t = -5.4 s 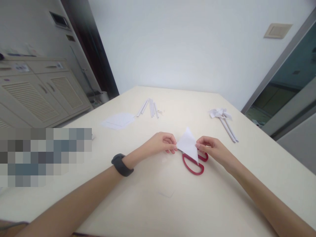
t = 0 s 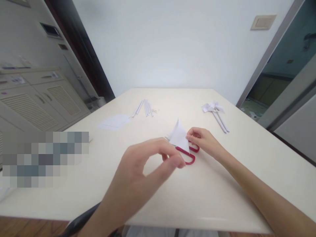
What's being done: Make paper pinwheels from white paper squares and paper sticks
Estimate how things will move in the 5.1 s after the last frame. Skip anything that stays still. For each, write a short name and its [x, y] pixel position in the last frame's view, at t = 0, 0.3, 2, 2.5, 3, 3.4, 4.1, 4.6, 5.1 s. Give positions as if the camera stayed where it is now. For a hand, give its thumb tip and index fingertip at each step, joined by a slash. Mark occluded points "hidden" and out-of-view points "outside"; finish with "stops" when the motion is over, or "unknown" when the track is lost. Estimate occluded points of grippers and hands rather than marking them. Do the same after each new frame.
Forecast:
folded white paper triangle: [179, 138] [179, 138] [178, 141] [178, 140] [178, 136] [170, 137] [176, 144] stops
right hand: [189, 137]/[189, 140] [188, 137]/[189, 140] [186, 139]/[187, 143] [187, 138]/[188, 142] [188, 134]/[189, 139] [179, 136]/[180, 140] [177, 143]/[176, 145] [178, 140]/[178, 143] [176, 144]/[179, 147]

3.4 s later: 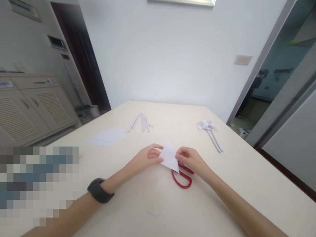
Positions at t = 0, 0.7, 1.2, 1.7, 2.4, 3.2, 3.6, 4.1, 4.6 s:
folded white paper triangle: [169, 157] [174, 166] [176, 165] [174, 166] [173, 174] [175, 175] [175, 179] [177, 182] [177, 183]
left hand: [165, 160]/[165, 151] [165, 170]/[167, 166] [165, 169]/[166, 166] [166, 170]/[168, 171] [163, 170]/[164, 175] [166, 172]/[167, 177] [166, 175]/[167, 180] [167, 177]/[169, 183] [168, 179]/[168, 184]
right hand: [177, 157]/[178, 160] [175, 164]/[174, 166] [177, 162]/[176, 164] [175, 165]/[177, 168] [173, 166]/[174, 172] [178, 160]/[182, 169] [178, 161]/[187, 168] [180, 159]/[184, 166] [183, 154]/[179, 162]

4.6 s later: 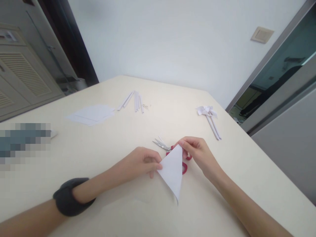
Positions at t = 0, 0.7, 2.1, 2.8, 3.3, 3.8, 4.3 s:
folded white paper triangle: [172, 171] [165, 143] [162, 139] [163, 153] [156, 144] [151, 137] [149, 147]
left hand: [162, 167]/[161, 172] [156, 144]/[152, 151] [153, 141]/[149, 148] [152, 143]/[156, 151] [159, 148]/[157, 160] [156, 145]/[154, 152] [162, 155]/[158, 163]
right hand: [181, 140]/[176, 149] [173, 152]/[178, 162] [174, 150]/[171, 150] [177, 144]/[179, 147] [170, 154]/[173, 156] [171, 152]/[170, 166] [170, 160]/[170, 170]

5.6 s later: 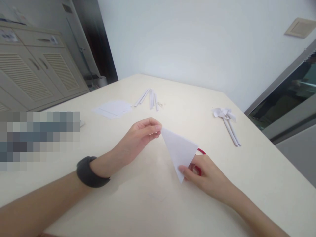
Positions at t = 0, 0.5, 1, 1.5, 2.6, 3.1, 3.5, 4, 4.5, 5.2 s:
folded white paper triangle: [180, 151] [173, 155] [158, 184] [156, 185] [168, 142] [167, 146] [166, 151] [167, 156] [163, 156] [164, 156]
red-handled scissors: [195, 160] [195, 160] [195, 160] [195, 160] [186, 152] [193, 150] [198, 151] [190, 160] [187, 161] [188, 163]
left hand: [160, 129]/[160, 132] [171, 140]/[173, 143] [177, 160]/[168, 170] [176, 167]/[171, 175] [174, 152]/[175, 146] [168, 139]/[176, 140] [173, 147]/[177, 130] [172, 143]/[180, 144] [169, 139]/[176, 139] [170, 139]/[176, 139]
right hand: [182, 169]/[187, 178] [180, 168]/[181, 174] [181, 166]/[183, 176] [181, 163]/[186, 173] [188, 162]/[188, 154] [192, 150]/[190, 148] [196, 147]/[197, 161] [185, 158]/[188, 170] [181, 164]/[190, 172] [178, 164]/[188, 171]

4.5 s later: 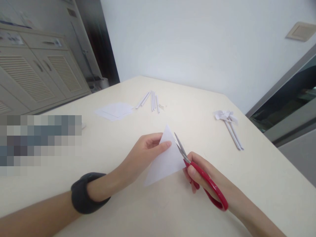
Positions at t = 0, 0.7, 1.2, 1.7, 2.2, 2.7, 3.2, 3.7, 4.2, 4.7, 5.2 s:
folded white paper triangle: [166, 159] [167, 159] [168, 161] [168, 161] [168, 162] [168, 163] [168, 164] [167, 165] [167, 163] [168, 166] [168, 167]
left hand: [172, 142]/[179, 141] [174, 141]/[179, 141] [173, 141]/[179, 142] [172, 142]/[179, 142] [172, 142]/[180, 141] [173, 142]/[180, 143] [173, 143]/[180, 144] [173, 142]/[179, 149] [172, 139]/[174, 150] [172, 142]/[176, 151] [173, 142]/[176, 152]

